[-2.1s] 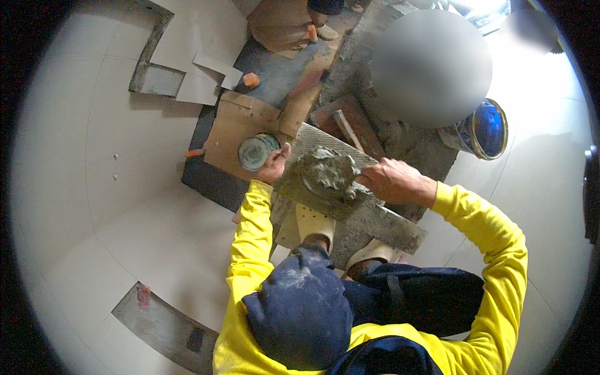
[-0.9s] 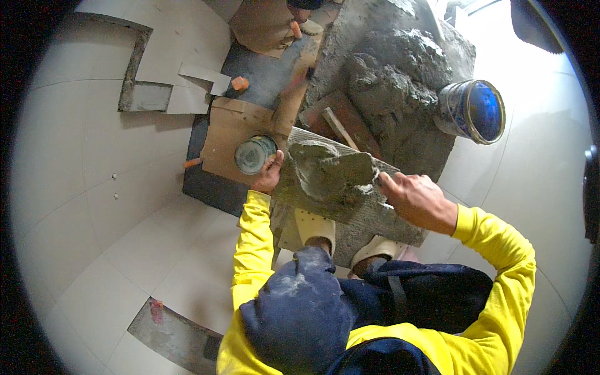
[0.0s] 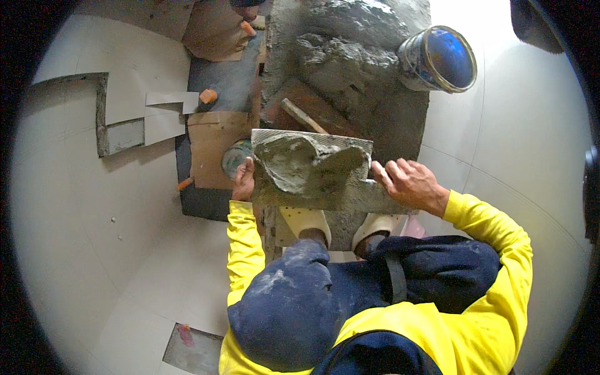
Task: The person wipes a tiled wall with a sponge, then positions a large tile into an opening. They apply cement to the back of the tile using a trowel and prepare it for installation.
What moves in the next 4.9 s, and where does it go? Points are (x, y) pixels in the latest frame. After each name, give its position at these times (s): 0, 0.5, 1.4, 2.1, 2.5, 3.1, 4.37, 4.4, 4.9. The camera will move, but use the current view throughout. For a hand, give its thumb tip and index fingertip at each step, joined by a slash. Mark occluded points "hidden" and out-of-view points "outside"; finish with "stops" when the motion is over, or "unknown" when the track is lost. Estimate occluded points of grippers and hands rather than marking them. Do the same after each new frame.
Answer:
metal trowel: (349, 160) (358, 165) (351, 169) (370, 195) (381, 121) (375, 81) (309, 187) (312, 187) (322, 190)
left hand: (250, 157)/(254, 170) (247, 156)/(248, 171) (243, 157)/(248, 171) (241, 159)/(247, 170) (243, 157)/(247, 173) (241, 162)/(246, 174) (250, 155)/(250, 156) (251, 155)/(251, 155) (258, 159)/(256, 146)
right hand: (388, 181)/(376, 164) (392, 188)/(388, 171) (385, 190)/(379, 174) (397, 204)/(406, 208) (410, 149)/(412, 144) (390, 106)/(389, 100) (356, 200)/(342, 185) (355, 202)/(340, 186) (366, 206)/(349, 192)

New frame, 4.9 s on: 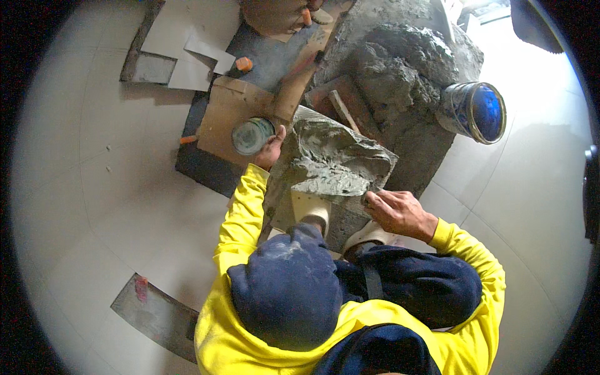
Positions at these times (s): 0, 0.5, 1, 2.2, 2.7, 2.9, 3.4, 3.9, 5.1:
L-shaped cut tile: (339, 173) (343, 169) (339, 168) (338, 169) (342, 169) (342, 168) (344, 168) (343, 169) (325, 172)
metal trowel: (341, 184) (350, 168) (324, 149) (323, 174) (347, 194) (349, 199) (342, 168) (362, 184) (413, 114)
left hand: (281, 136)/(283, 123) (290, 130)/(282, 115) (289, 130)/(279, 119) (286, 130)/(283, 125) (288, 128)/(282, 123) (281, 137)/(277, 135) (281, 132)/(281, 128) (282, 142)/(281, 131) (259, 134)/(263, 137)
right hand: (376, 212)/(367, 193) (379, 185)/(374, 165) (355, 160)/(360, 157) (355, 186)/(353, 182) (372, 201)/(382, 202) (375, 211)/(381, 207) (366, 176)/(381, 189) (386, 193)/(396, 188) (417, 141)/(418, 132)

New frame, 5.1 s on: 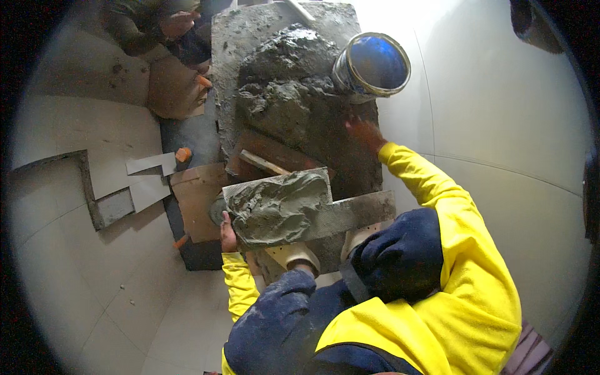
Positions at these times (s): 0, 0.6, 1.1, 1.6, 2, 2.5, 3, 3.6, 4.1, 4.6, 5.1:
metal trowel: (332, 111) (329, 127) (341, 212) (333, 241) (359, 209) (334, 228) (338, 223) (345, 221) (335, 200) (346, 132) (329, 101)
left hand: (223, 214)/(230, 212) (226, 204)/(233, 203) (222, 207)/(232, 202) (222, 213)/(234, 205) (224, 212)/(234, 204) (225, 208)/(237, 202) (227, 209)/(239, 203) (229, 208)/(240, 201) (225, 211)/(234, 205) (226, 213)/(236, 204) (228, 215)/(238, 210)
right hand: (351, 131)/(347, 122) (350, 140)/(351, 152) (362, 236)/(367, 230) (365, 248)/(357, 238) (382, 227)/(383, 217) (368, 233)/(361, 224) (366, 238)/(364, 226) (375, 232)/(372, 222) (361, 211)/(374, 208) (366, 157)/(369, 159) (362, 125)/(356, 111)

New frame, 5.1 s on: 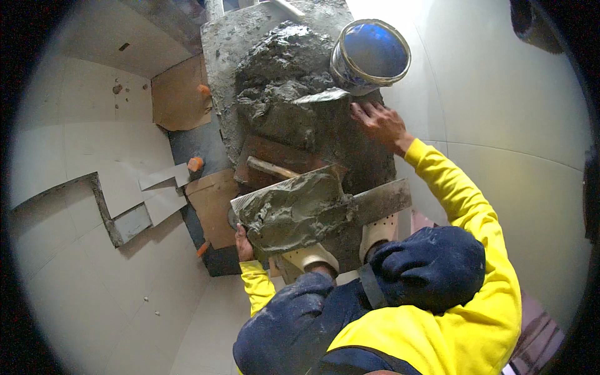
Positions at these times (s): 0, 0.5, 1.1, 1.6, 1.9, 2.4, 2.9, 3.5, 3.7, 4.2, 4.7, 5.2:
L-shaped cut tile: (307, 210) (306, 211) (304, 210) (306, 212) (303, 210) (304, 211) (304, 210) (294, 194) (281, 191) stops
metal trowel: (325, 97) (328, 85) (351, 122) (377, 216) (375, 214) (386, 193) (382, 180) (358, 133) (333, 120) (340, 126) (352, 142) (349, 184)
left hand: (240, 226)/(249, 219) (236, 228)/(248, 220) (233, 226)/(238, 216) (231, 224)/(243, 215) (229, 226)/(240, 217) (227, 227)/(240, 218) (224, 229)/(239, 218) (218, 225)/(227, 214) (215, 230)/(224, 216) (215, 224)/(224, 212) (202, 206)/(211, 197) (205, 208)/(211, 202)
right hand: (363, 117)/(355, 104) (346, 115)/(342, 103) (377, 152)/(379, 153) (407, 236)/(403, 224) (406, 236)/(400, 221) (400, 215)/(403, 205) (398, 203)/(395, 190) (382, 158)/(380, 142) (358, 142)/(358, 132) (363, 152)/(363, 140) (373, 168)/(368, 150) (374, 195)/(384, 199)

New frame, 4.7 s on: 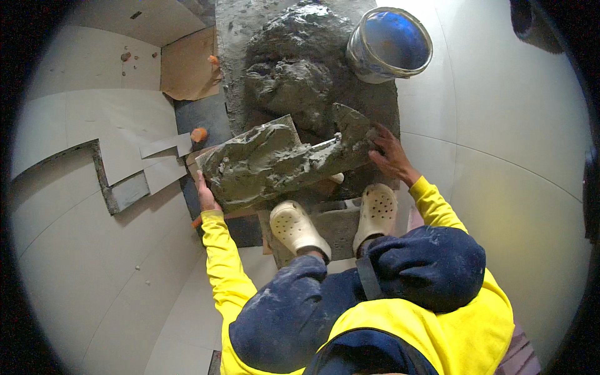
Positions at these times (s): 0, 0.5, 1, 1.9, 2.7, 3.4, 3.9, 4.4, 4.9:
L-shaped cut tile: (274, 163) (277, 165) (279, 164) (278, 164) (279, 164) (263, 156) (273, 158) stops
metal trowel: (353, 126) (344, 165) (357, 164) (366, 163) (370, 152) (335, 122) (348, 96) (335, 97) (330, 93)
left hand: (198, 171)/(208, 165) (200, 174)/(207, 169) (200, 171)/(211, 163) (200, 170)/(209, 162) (198, 172)/(205, 165) (182, 176)/(194, 157) (198, 162)/(207, 157) stops
right hand: (371, 155)/(369, 136) (368, 179)/(378, 185) (382, 172)/(395, 177) (387, 176)/(402, 179) (393, 161)/(407, 167) (366, 130)/(365, 123) (384, 117)/(382, 109) (350, 107)/(359, 104) (361, 110)/(368, 109)

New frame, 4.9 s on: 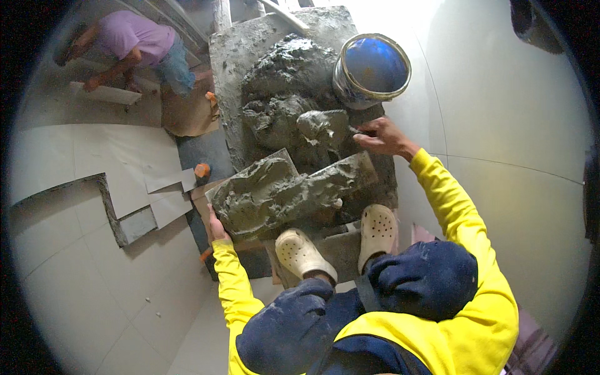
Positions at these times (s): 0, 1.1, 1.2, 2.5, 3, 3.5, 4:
metal trowel: (326, 127) (383, 184) (382, 183) (371, 179) (382, 188) (381, 174) (377, 184)
right hand: (358, 140)/(364, 137) (402, 207)/(402, 192) (402, 206)/(402, 192) (390, 198)/(396, 202) (406, 201)/(408, 205) (402, 188)/(409, 193) (400, 200)/(405, 206)

